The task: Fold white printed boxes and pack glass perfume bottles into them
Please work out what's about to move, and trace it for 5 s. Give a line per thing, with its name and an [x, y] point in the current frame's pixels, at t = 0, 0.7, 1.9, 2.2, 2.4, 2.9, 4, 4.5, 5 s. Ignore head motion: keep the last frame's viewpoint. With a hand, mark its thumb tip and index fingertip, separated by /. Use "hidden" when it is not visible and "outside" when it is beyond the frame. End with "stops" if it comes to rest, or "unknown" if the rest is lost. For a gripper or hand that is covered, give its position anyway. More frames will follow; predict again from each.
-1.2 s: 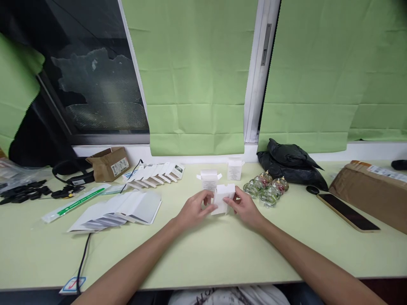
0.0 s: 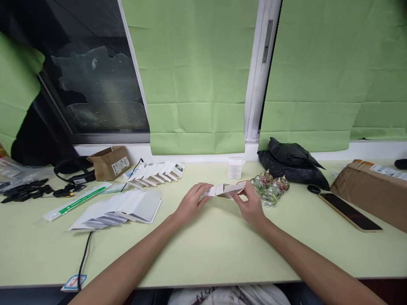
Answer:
white folded cardboard insert: [234, 188] [232, 190] [234, 185] [233, 186] [231, 186] [227, 185] [224, 191] stops
right hand: [233, 192]/[235, 189] [232, 194]/[233, 191] [235, 187]/[236, 184] [232, 190]/[236, 190] [233, 190]/[235, 190] [233, 191]/[233, 183] [233, 195]/[228, 196] [231, 197]/[222, 195] [229, 197]/[224, 197]

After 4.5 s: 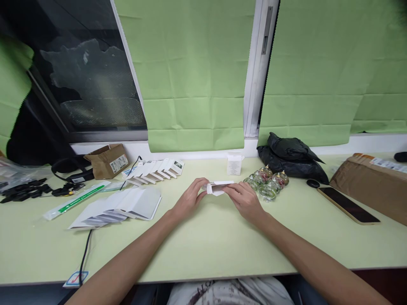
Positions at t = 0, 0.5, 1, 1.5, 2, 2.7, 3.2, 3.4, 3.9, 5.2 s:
white printed box: [218, 189] [217, 187] [214, 181] [218, 188] [217, 190] [216, 191] [217, 193] [217, 194] [217, 195] [217, 202]
left hand: [205, 192]/[211, 183] [207, 192]/[210, 183] [206, 188]/[206, 182] [212, 193]/[211, 187] [215, 197]/[208, 181] [206, 196]/[213, 186] [208, 198]/[215, 192] [208, 199]/[215, 192] [210, 201]/[217, 192] [212, 211]/[224, 198]
right hand: [230, 193]/[221, 191] [228, 193]/[223, 193] [237, 184]/[235, 178] [231, 188]/[228, 179] [229, 189]/[226, 188] [230, 195]/[223, 195] [228, 197]/[221, 197] [227, 197]/[223, 199] [228, 195]/[223, 197] [231, 203]/[219, 204]

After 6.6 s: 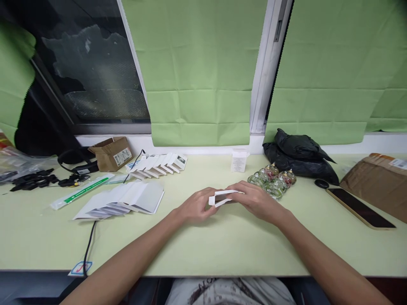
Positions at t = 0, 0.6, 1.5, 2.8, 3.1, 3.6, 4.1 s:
white printed box: [221, 197] [220, 185] [225, 183] [226, 185] stops
left hand: [220, 208]/[227, 195] [213, 184]/[210, 175] [216, 187]/[213, 174] [221, 196]/[213, 172] [212, 183]/[213, 174] [215, 186]/[216, 175] [216, 187]/[214, 174]
right hand: [236, 198]/[228, 200] [234, 186]/[234, 186] [236, 184]/[233, 183] [238, 183]/[234, 181] [238, 183]/[235, 182] [238, 187]/[234, 188] [238, 183]/[235, 182]

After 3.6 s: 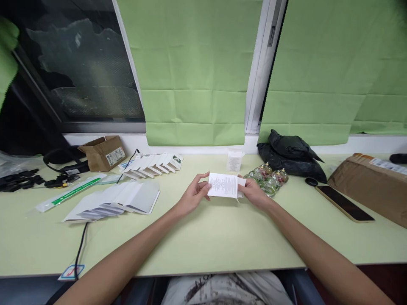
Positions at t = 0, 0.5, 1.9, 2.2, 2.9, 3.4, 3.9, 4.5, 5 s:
white printed box: [223, 186] [224, 185] [224, 184] [224, 185] [221, 186] [214, 191] [217, 188] [214, 190] [213, 195]
left hand: [211, 185]/[212, 175] [212, 186]/[210, 173] [211, 185]/[210, 176] [211, 184]/[210, 178] [213, 188]/[210, 175] [215, 196]/[210, 191] [215, 195]/[205, 189] [214, 197]/[207, 190] [214, 207]/[219, 184]
right hand: [234, 186]/[230, 187] [234, 182]/[230, 181] [233, 183]/[230, 183] [232, 184]/[229, 184] [233, 183]/[229, 183] [229, 190]/[225, 187] [228, 192]/[227, 186] [228, 192]/[224, 189] [227, 196]/[223, 195]

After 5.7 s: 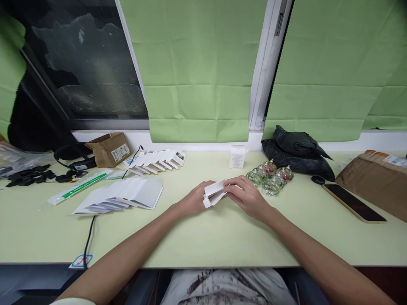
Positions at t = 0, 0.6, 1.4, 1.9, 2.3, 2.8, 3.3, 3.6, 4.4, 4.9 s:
right hand: [229, 193]/[223, 193] [231, 191]/[223, 192] [235, 187]/[220, 184] [230, 194]/[225, 190] [228, 197]/[228, 194] [227, 194]/[225, 194] [229, 192]/[226, 194] [229, 194]/[224, 194] [231, 194]/[223, 193] [231, 193]/[222, 191]

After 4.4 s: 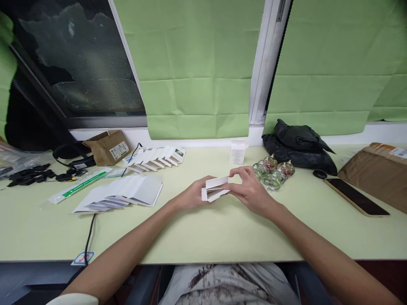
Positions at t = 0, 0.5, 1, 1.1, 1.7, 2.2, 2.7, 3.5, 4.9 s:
white printed box: [216, 189] [214, 187] [220, 172] [220, 172] [219, 177] [219, 177] [219, 181] [211, 172] [201, 160]
left hand: [217, 201]/[221, 184] [216, 199]/[220, 184] [213, 181]/[208, 171] [212, 179]/[208, 171] [215, 185]/[214, 177] [214, 187]/[212, 179] [212, 183]/[212, 170] [206, 176]/[206, 169] [199, 170]/[196, 166]
right hand: [230, 190]/[222, 189] [231, 189]/[222, 187] [239, 173]/[234, 172] [238, 173]/[234, 173] [234, 177]/[228, 176] [232, 181]/[227, 173] [232, 182]/[223, 176] [239, 175]/[235, 165] [234, 185]/[234, 188]

